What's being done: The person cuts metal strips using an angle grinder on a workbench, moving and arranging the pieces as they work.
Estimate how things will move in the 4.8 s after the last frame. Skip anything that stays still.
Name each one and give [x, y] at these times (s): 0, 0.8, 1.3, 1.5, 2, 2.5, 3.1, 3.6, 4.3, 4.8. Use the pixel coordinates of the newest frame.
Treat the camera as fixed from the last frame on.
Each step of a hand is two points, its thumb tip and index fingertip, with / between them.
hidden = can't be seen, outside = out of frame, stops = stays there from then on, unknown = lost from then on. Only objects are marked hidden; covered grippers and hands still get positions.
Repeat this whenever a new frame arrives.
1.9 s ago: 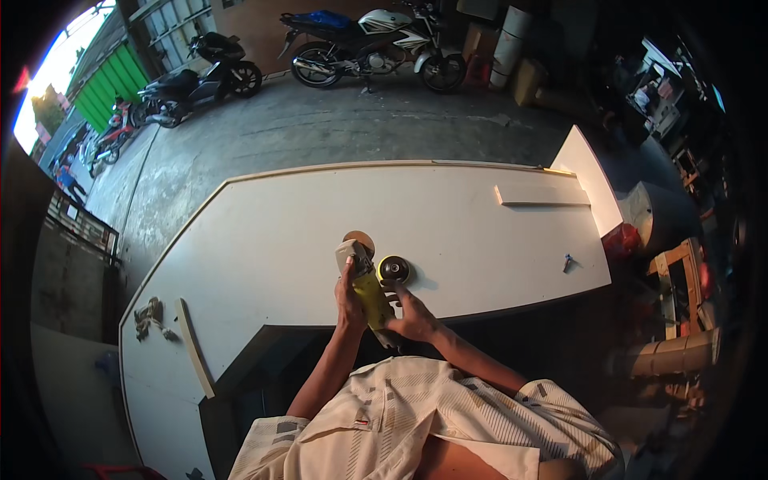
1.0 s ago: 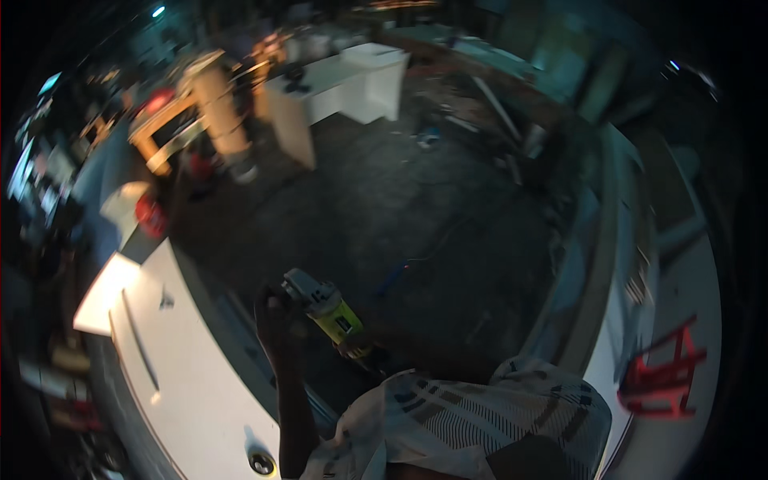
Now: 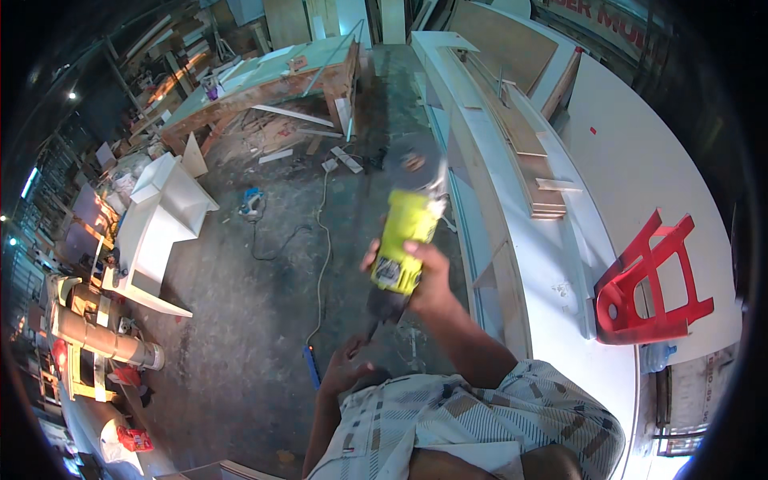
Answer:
yellow angle grinder: [406, 238] [502, 84] [470, 46] [447, 34] [425, 25] [424, 35] [404, 27] [378, 25] [360, 30] [357, 31]
black power cord: [368, 336] [395, 233] [387, 115] [374, 82] [382, 71] [371, 68] [372, 58] [383, 55] hidden hidden
left hand: [371, 357]/[368, 338] [308, 236]/[305, 244] [318, 116]/[323, 128] [322, 82]/[329, 93] [348, 61]/[355, 68] [352, 56]/[358, 61] [355, 48]/[360, 52] [354, 61]/[355, 63] [295, 66]/[287, 68] [302, 64]/[296, 67]
right hand: [409, 241]/[383, 216] [509, 80]/[500, 74] [473, 41]/[469, 39] [449, 31]/[445, 31] [426, 22]/[425, 24] [424, 32]/[423, 35] [403, 24]/[400, 28] [377, 23]/[375, 27] [360, 28]/[358, 33] [357, 30]/[355, 35]

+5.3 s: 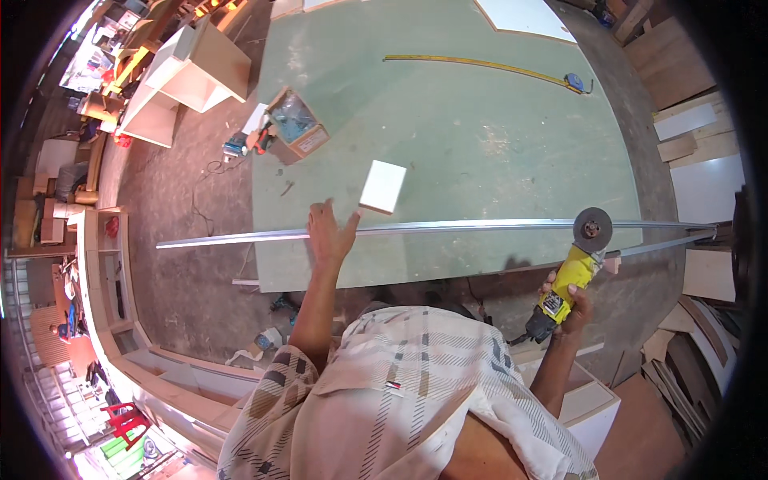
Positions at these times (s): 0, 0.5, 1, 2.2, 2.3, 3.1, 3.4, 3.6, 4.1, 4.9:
yellow angle grinder: [569, 278] [533, 297] [533, 307] [494, 190] [496, 188] [501, 237] [445, 250] [429, 247] [419, 243] [418, 241]
long metal strip: [446, 226] [426, 233] [431, 187] [402, 203] [402, 203] [411, 193] [410, 189] [402, 192] [399, 189] [396, 188]
left hand: [360, 213]/[329, 194] [336, 241]/[330, 227] [333, 187]/[329, 183] [467, 254]/[454, 248] [471, 254]/[459, 247] [362, 184]/[346, 178] [364, 194]/[352, 187] [364, 196]/[356, 191] [364, 194]/[369, 188] [363, 196]/[369, 187]
right hand: [573, 285]/[561, 262] [536, 302]/[529, 278] [534, 315]/[529, 291] [496, 176]/[484, 177] [500, 176]/[488, 178] [501, 229]/[495, 228] [434, 251]/[443, 241] [415, 247]/[429, 238] [406, 246]/[420, 230] [405, 245]/[419, 228]

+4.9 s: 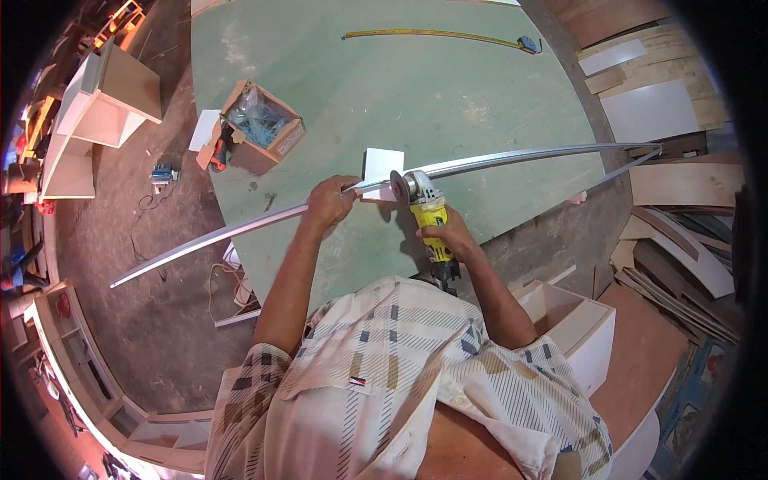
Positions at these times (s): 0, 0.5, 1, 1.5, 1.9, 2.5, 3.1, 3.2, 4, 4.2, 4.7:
yellow angle grinder: [431, 223] [430, 223] [430, 222] [430, 221] [431, 221] [433, 222] [433, 216] [433, 216] [526, 229] [551, 251] [577, 262]
long metal strip: [406, 175] [404, 175] [403, 176] [396, 180] [398, 186] [408, 193] [519, 164] [519, 164] [519, 164] [519, 164] [527, 151]
short metal strip: hidden hidden hidden hidden hidden hidden [265, 233] [264, 233] [302, 168] [329, 156] [351, 164]
left hand: [357, 190]/[358, 179] [357, 189]/[358, 179] [357, 190]/[359, 180] [358, 190]/[360, 179] [361, 192]/[363, 180] [362, 194]/[365, 184] [361, 191]/[363, 181] [361, 191]/[363, 181] [417, 125]/[419, 116] [452, 125]/[451, 119] [486, 170]/[468, 158]
right hand: [421, 231]/[425, 209] [421, 231]/[425, 209] [419, 230]/[423, 209] [417, 229]/[423, 209] [420, 229]/[426, 211] [420, 230]/[428, 214] [422, 223]/[428, 211] [422, 222]/[428, 210] [527, 227]/[517, 218] [551, 253]/[540, 242] [579, 262]/[570, 254]

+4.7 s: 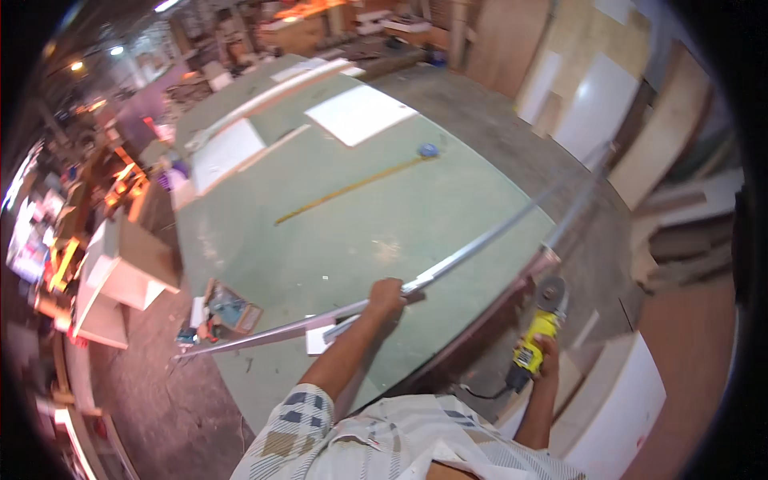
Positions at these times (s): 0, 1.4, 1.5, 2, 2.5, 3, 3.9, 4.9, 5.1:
yellow angle grinder: [538, 335] [490, 306] [488, 303] [486, 295] [495, 297] [501, 295] [483, 293] [483, 301] [481, 300]
long metal strip: [474, 248] [375, 314] [375, 315] [328, 347] stops
short metal strip: [300, 328] [207, 441] [216, 447] [195, 428] [245, 364] [262, 360] [259, 362] [269, 366] [270, 367]
left hand: [416, 295]/[399, 290] [212, 394]/[205, 388] [212, 395]/[204, 388] [260, 353]/[247, 352] [361, 304]/[349, 307] [369, 308]/[355, 302] [266, 365]/[252, 355] [279, 357]/[280, 351] [281, 359]/[282, 354]
right hand: [538, 334]/[528, 330] [491, 302]/[482, 296] [489, 299]/[479, 293] [485, 286]/[472, 279] [495, 291]/[484, 285] [500, 291]/[489, 284] [481, 286]/[471, 280] [480, 295]/[470, 286] [477, 296]/[469, 286]

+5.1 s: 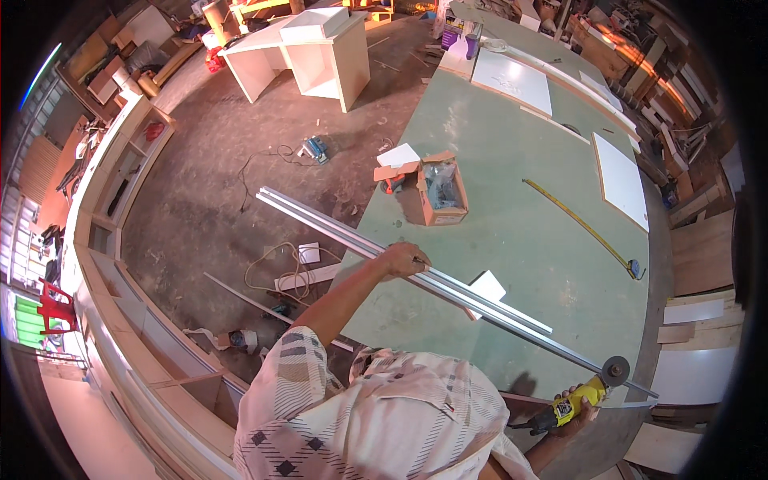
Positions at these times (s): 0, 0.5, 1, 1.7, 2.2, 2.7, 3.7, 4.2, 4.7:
yellow angle grinder: [581, 398] [571, 402] [571, 404] [571, 408] [571, 395] [568, 392] [568, 397] [557, 397] [552, 388]
short metal strip: [406, 262] [422, 273] [431, 278] [397, 265] [380, 254] [381, 254] [388, 259] [426, 278] [426, 278]
left hand: [425, 269]/[426, 264] [419, 269]/[419, 264] [412, 283]/[419, 266] [379, 272]/[390, 252] [396, 262]/[398, 255] [401, 265]/[401, 258] [397, 264]/[397, 257] [446, 290]/[448, 262] [485, 320]/[493, 302]
right hand: [586, 395]/[584, 382] [582, 399]/[580, 386] [578, 402]/[577, 388] [577, 404]/[573, 393] [580, 389]/[576, 375] [577, 386]/[572, 373] [575, 392]/[569, 381] [559, 393]/[555, 387] [552, 384]/[549, 379]

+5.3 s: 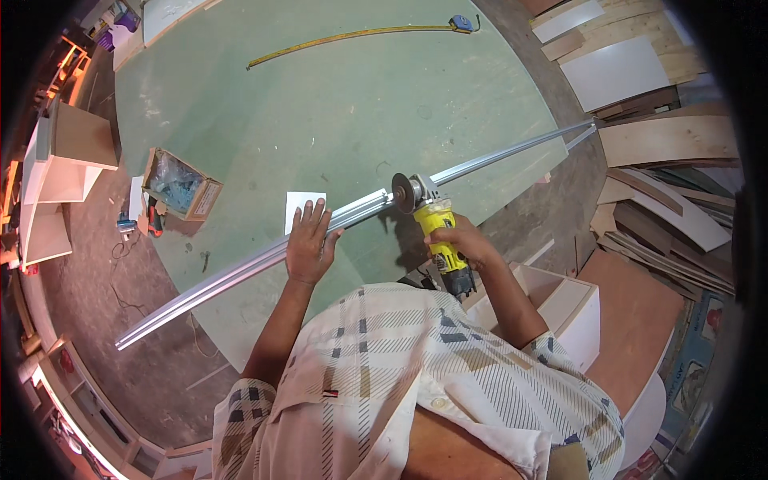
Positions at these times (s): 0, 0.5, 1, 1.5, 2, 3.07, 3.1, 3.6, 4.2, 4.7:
yellow angle grinder: [439, 233] [437, 229] [436, 228] [436, 226] [436, 226] [489, 258] [490, 259] [493, 273] [463, 259] [386, 263]
long metal strip: [372, 210] [372, 210] [372, 210] [372, 210] [372, 210] [372, 210] [372, 210] [372, 210] [329, 216] [310, 230]
short metal strip: [258, 257] [258, 257] [258, 257] [258, 257] [258, 257] [240, 224] [237, 210] [272, 110] [264, 101] [264, 101]
right hand: [430, 236]/[428, 224] [427, 233]/[426, 221] [425, 232]/[426, 221] [426, 230]/[426, 219] [427, 231]/[427, 217] [483, 259]/[480, 247] [483, 259]/[481, 247] [489, 272]/[484, 259] [458, 263]/[450, 252] [376, 266]/[377, 255]

